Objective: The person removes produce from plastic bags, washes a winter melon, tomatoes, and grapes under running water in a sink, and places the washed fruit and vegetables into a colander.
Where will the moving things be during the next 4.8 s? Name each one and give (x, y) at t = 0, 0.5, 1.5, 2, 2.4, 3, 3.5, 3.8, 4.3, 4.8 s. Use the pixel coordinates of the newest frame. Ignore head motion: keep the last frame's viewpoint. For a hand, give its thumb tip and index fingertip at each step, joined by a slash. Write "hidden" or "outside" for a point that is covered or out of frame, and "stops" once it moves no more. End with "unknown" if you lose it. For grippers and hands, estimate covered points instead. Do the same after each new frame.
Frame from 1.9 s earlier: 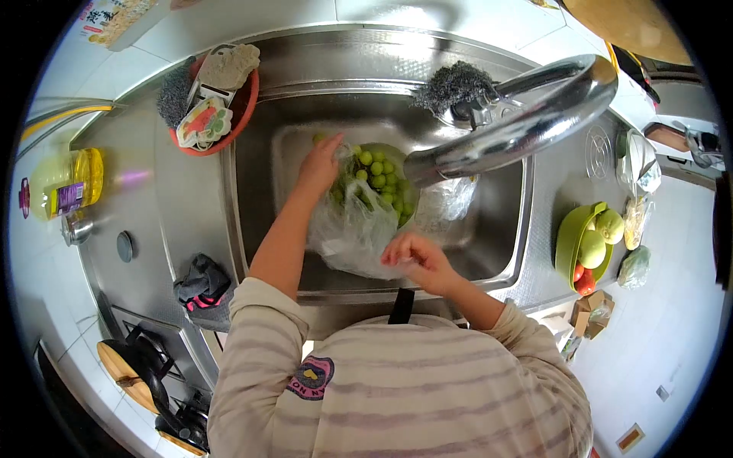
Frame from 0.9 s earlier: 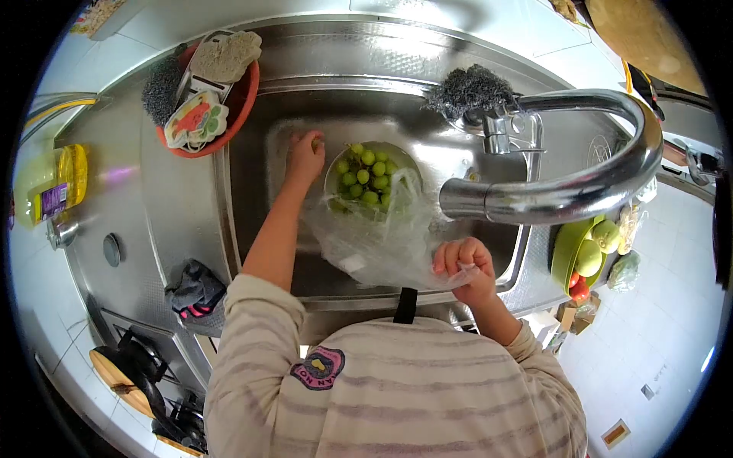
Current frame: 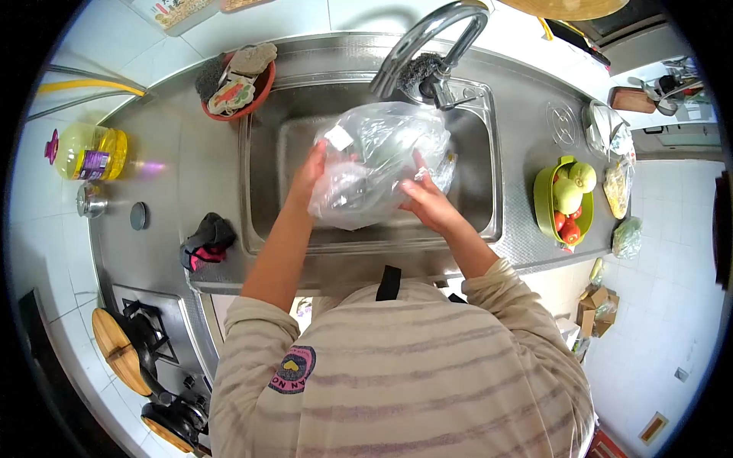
clear plastic bag: (372, 164) (185, 151) (165, 209) stops
left hand: (319, 142)/(341, 140) (175, 182)/(177, 179) (343, 211)/(333, 201) (333, 146)/(341, 140) (354, 145)/(362, 149) (357, 142)/(359, 138) (365, 132)/(371, 135) (358, 121)/(367, 123) (352, 154)/(352, 146) (351, 173)/(333, 157)
right hand: (404, 180)/(414, 155) (394, 153)/(386, 142) (432, 130)/(432, 113) (348, 136)/(343, 138) (391, 165)/(387, 159) (368, 132)/(366, 122) (366, 123)/(359, 126) (376, 125)/(362, 119) (382, 158)/(382, 146) (368, 177)/(384, 153)

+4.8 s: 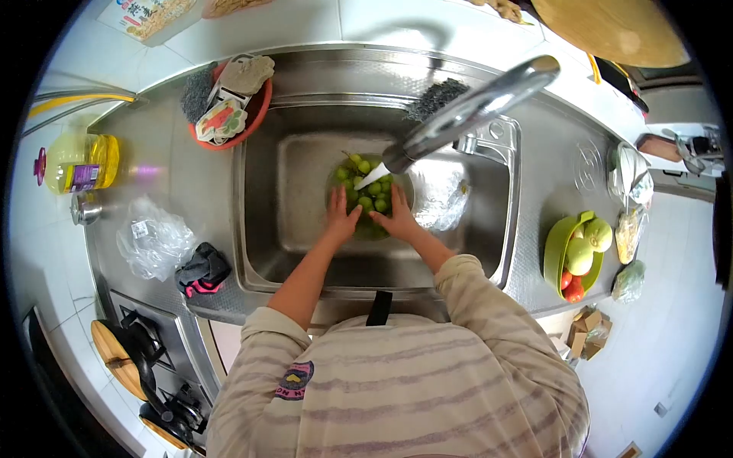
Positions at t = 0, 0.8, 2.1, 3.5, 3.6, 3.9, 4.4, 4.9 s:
bunch of green grapes: (366, 189) (361, 179) (364, 191) (357, 172) stops
left hand: (356, 205)/(337, 184) (374, 198)/(342, 173) (345, 216)/(347, 196) (367, 193)/(349, 165) (364, 196)/(350, 168) (362, 199)/(345, 171) (355, 187)/(361, 171) (357, 185)/(355, 177)
right hand: (373, 212)/(394, 185) (380, 182)/(384, 172) (407, 212)/(404, 190) (377, 194)/(386, 174) stops

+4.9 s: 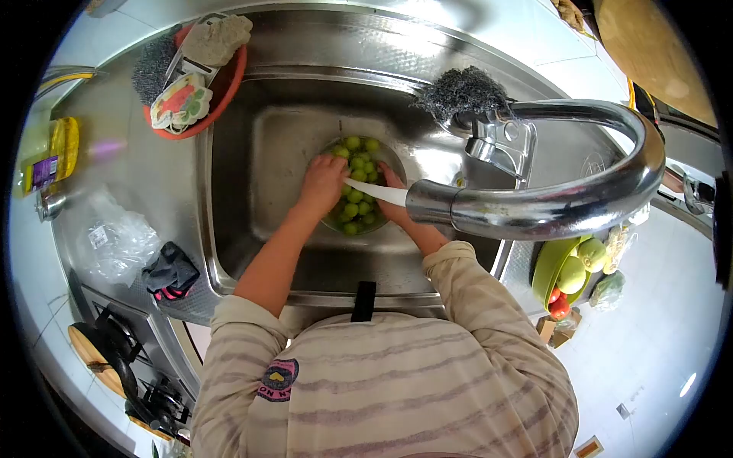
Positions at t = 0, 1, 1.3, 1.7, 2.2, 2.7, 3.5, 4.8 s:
bunch of green grapes: (360, 180) (347, 195) (347, 195) (347, 195) (347, 195) (333, 187) (346, 216) (404, 216)
chrome faucet lever: (508, 172) hidden hidden hidden (504, 175) hidden hidden (525, 178)
single green grape: hidden hidden hidden hidden (323, 300) (325, 258) outside hidden
left hand: (344, 175)/(343, 166) (330, 192)/(339, 196) (355, 184)/(365, 192) (352, 183)/(357, 185) (358, 323)/(370, 290) (339, 271)/(350, 247) outside (365, 190)/(364, 186)
right hand: (370, 191)/(382, 162) (361, 193)/(363, 178) (361, 207)/(364, 192) (423, 186)/(424, 180) (503, 157)/(484, 169) (342, 132)/(352, 125) (377, 208)/(374, 201) (498, 185)/(508, 165)

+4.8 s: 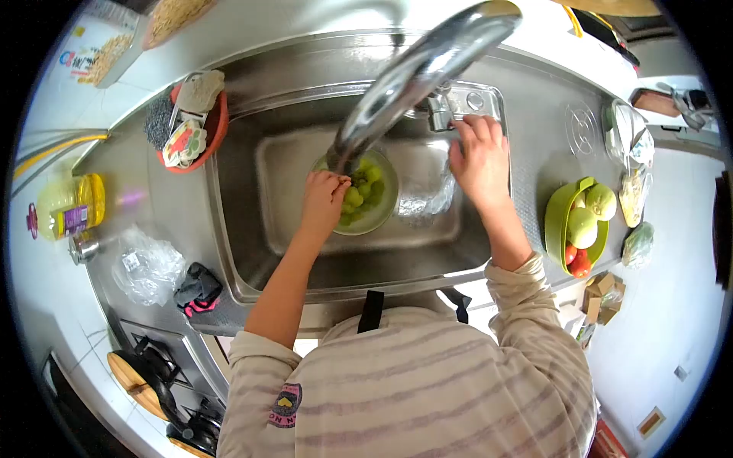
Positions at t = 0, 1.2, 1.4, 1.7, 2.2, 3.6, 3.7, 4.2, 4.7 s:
bunch of green grapes: (359, 187) (350, 191) (362, 188) (384, 191) (378, 191) (368, 185) (364, 182) (357, 164) (343, 170)
left hand: (346, 185)/(345, 182) (303, 181)/(304, 179) (309, 178)/(312, 175) (332, 177)/(331, 168) (331, 177)/(324, 174) (313, 168)/(314, 165) (308, 166)/(309, 162) (302, 149)/(302, 147) (285, 158)/(287, 148)
right hand: (457, 146)/(459, 125) (457, 157)/(463, 132) (459, 158)/(464, 139) stops

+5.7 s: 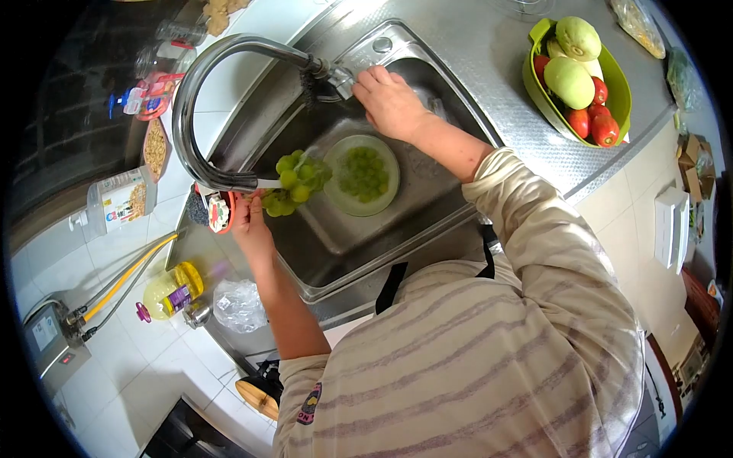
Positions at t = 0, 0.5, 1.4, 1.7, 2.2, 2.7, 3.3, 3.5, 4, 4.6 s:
bunch of green grapes: (297, 182) (293, 198) (324, 208) (335, 224) (392, 238) hidden (604, 66) (605, 68) stops
chrome faucet lever: (364, 81) (366, 80) (364, 63) stops
left hand: (255, 197)/(260, 193) (251, 213)/(254, 203) (290, 215)/(292, 207) (298, 225)/(300, 220) (335, 238)/(331, 219) unknown
right hand: (372, 110)/(359, 92) (374, 86)/(370, 75) (344, 234)/(317, 170) (355, 247)/(326, 187) (411, 239)/(423, 144) unknown

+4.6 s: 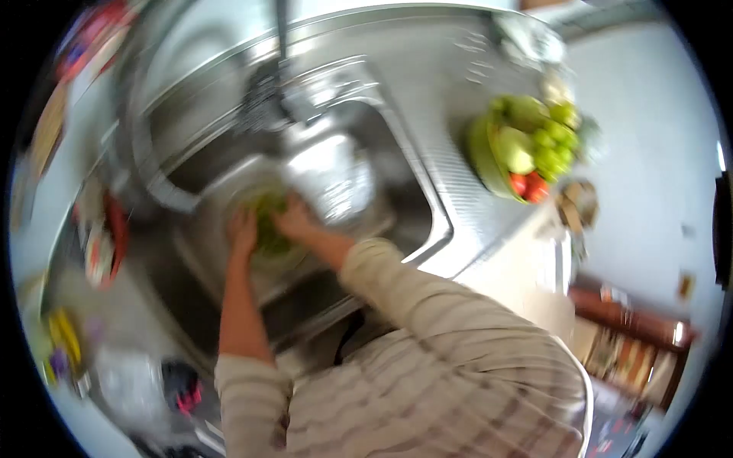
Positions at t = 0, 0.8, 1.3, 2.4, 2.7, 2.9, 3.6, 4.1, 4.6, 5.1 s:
handful of loose green grapes: hidden (241, 242) (483, 121) (508, 97) hidden hidden hidden hidden hidden hidden
handful of loose green grapes: hidden (269, 225) (535, 189) (590, 170) (559, 129) hidden hidden hidden hidden hidden
handful of loose green grapes: hidden hidden hidden hidden hidden hidden hidden (262, 221) (270, 237) (512, 119)
handful of loose green grapes: hidden hidden hidden hidden hidden hidden hidden (275, 223) (306, 212) (587, 125)
left hand: (253, 210)/(242, 204) (255, 243)/(249, 235) (491, 128)/(487, 109) (509, 121)/(507, 108) (498, 122)/(494, 111) (436, 132)/(433, 118) (292, 245)/(254, 216) (274, 234)/(267, 214) (280, 240)/(274, 227) (520, 125)/(516, 103)
right hand: (271, 214)/(289, 189) (270, 231)/(267, 219) (532, 201)/(533, 176) (589, 173)/(588, 161) (568, 127)/(553, 123) (585, 133)/(574, 126) (316, 237)/(299, 221) (282, 224)/(277, 217) (312, 226)/(303, 207) (584, 133)/(589, 114)

